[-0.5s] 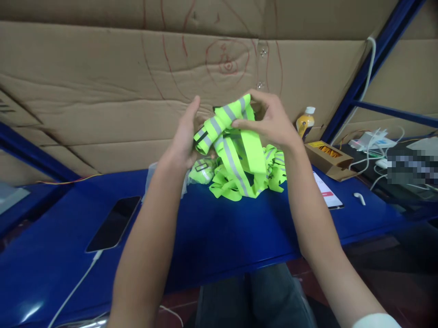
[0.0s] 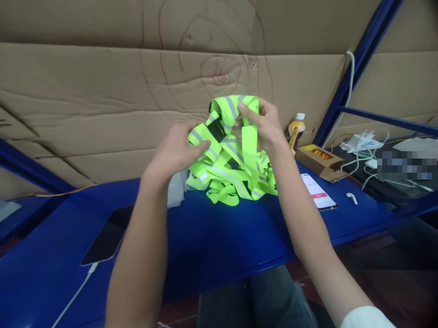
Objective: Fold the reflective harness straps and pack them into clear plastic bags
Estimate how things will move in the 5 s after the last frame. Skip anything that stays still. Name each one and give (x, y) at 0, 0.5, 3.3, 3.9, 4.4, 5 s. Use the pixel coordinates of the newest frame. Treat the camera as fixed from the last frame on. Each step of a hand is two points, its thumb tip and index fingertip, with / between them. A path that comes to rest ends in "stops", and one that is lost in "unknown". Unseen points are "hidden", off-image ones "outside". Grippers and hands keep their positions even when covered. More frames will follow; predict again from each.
neon green reflective harness: (230, 146) hidden (216, 190) (225, 188) (226, 189) (216, 172)
right hand: (233, 99)/(234, 106) (239, 136)/(240, 120) (289, 72)/(277, 94) (219, 117)/(230, 128) (219, 147)/(226, 143) (210, 147)/(202, 120)

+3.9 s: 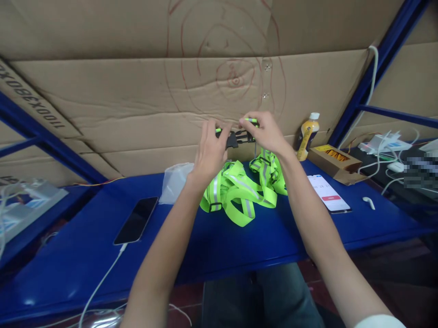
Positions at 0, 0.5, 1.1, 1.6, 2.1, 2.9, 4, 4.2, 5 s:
neon green reflective harness: (236, 185) (237, 186) (228, 170) (232, 173) (233, 170) (229, 163) (233, 159) (233, 159) (231, 152)
left hand: (227, 141)/(234, 124) (242, 148)/(237, 117) (219, 131)/(215, 128) (234, 138)/(229, 132) unknown
right hand: (233, 118)/(242, 129) (232, 146)/(238, 143) (223, 146)/(216, 121) (232, 152)/(240, 149) (228, 144)/(231, 142) (235, 142)/(237, 143) (234, 156)/(241, 152) (230, 154)/(240, 150) (232, 161)/(240, 157)

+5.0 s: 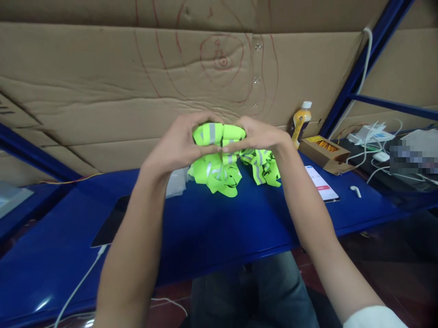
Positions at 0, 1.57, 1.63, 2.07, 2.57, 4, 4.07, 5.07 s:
neon green reflective harness: (219, 141) (219, 139) (218, 138) (216, 124) (218, 134) (245, 165) (245, 165) (254, 156)
clear plastic zip bag: (177, 181) (177, 181) (177, 181) (177, 181) (177, 181) (177, 181) (177, 181) (216, 158)
left hand: (229, 149)/(223, 127) (216, 113)/(217, 131) (215, 116)/(214, 129) (230, 135)/(217, 105) (216, 114)/(217, 122) (192, 151)/(167, 149) (190, 159)/(153, 156) (211, 170)/(210, 137)
right hand: (219, 151)/(229, 147) (217, 144)/(219, 135) (217, 143)/(216, 132) (212, 102)/(214, 117) (202, 122)/(213, 126) (241, 155)/(250, 152) (241, 155)/(250, 152) (253, 148)/(257, 141)

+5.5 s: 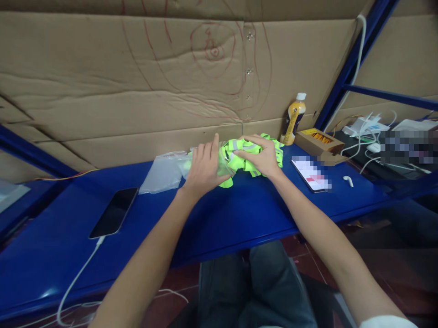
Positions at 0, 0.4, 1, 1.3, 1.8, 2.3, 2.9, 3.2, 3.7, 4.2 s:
neon green reflective harness: (238, 156) (231, 162) (231, 162) (231, 165) (232, 165) (233, 166) (235, 167) (234, 165) (230, 170) (231, 161)
clear plastic zip bag: (209, 162) (209, 163) (201, 170) (205, 171) (209, 171) (209, 172) (192, 178) (186, 174) (184, 174) (199, 166)
left hand: (237, 175)/(221, 137) (230, 171)/(220, 148) (227, 172)/(220, 151) (227, 176)/(222, 154) (234, 183)/(223, 145) (232, 185)/(223, 140) (227, 175)/(233, 141) (228, 178)/(228, 139) (227, 176)/(229, 140) (226, 176)/(224, 150)
right hand: (232, 150)/(237, 142) (223, 167)/(224, 157) (223, 161)/(227, 152) (222, 158)/(226, 155) (228, 161)/(233, 152) (233, 164)/(236, 157) (227, 160)/(228, 155) (226, 158)/(231, 151) (223, 164)/(217, 157) (224, 161)/(229, 145)

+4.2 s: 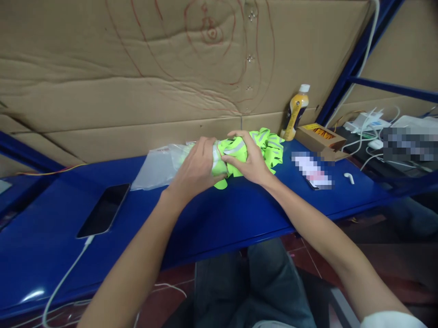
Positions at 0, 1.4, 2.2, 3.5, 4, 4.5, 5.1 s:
neon green reflective harness: (229, 156) (227, 163) (225, 164) (223, 161) (221, 158) (225, 160) (221, 158)
clear plastic zip bag: (195, 161) (191, 166) (193, 164) (185, 166) (204, 162) (205, 165) (208, 161)
left hand: (224, 172)/(222, 144) (229, 170)/(218, 137) (225, 166)/(215, 135) (217, 165)/(218, 146) (228, 170)/(220, 135) (221, 169)/(223, 147) (224, 162)/(215, 134)
right hand: (222, 156)/(227, 139) (224, 152)/(222, 149) (219, 166)/(212, 150) (214, 162)/(230, 162) (215, 153)/(234, 160) (212, 156)/(242, 161) (214, 158)/(223, 151)

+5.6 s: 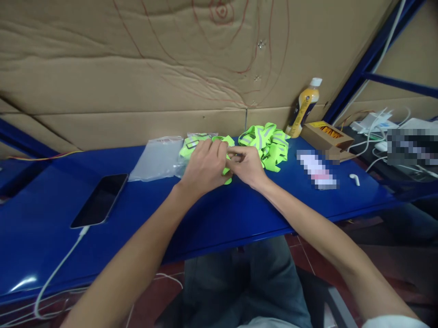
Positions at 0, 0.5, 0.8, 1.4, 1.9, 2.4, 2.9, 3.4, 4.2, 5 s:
neon green reflective harness: (227, 159) (223, 155) (218, 155) (216, 153) (220, 159) (220, 160) (219, 159) (219, 157) (218, 164) (222, 163)
clear plastic zip bag: (209, 162) (215, 158) (210, 156) (211, 155) (216, 158) (217, 157) (216, 157) (216, 155) (215, 161) (217, 162)
left hand: (228, 167)/(228, 152) (227, 165)/(220, 150) (224, 155)/(217, 148) (231, 159)/(219, 139) (233, 151)/(229, 138) (233, 147)/(231, 141) (223, 137)/(219, 137) (210, 129)/(213, 136) (199, 122)/(208, 145) (218, 134)/(219, 142)
right hand: (214, 159)/(226, 162) (221, 157)/(221, 150) (216, 159)/(213, 154) (229, 138)/(227, 150) (226, 150)/(229, 153) (227, 153)/(233, 160) (227, 139)/(237, 124) (238, 133)/(239, 137) (229, 142)/(232, 141) (231, 141)/(232, 142)

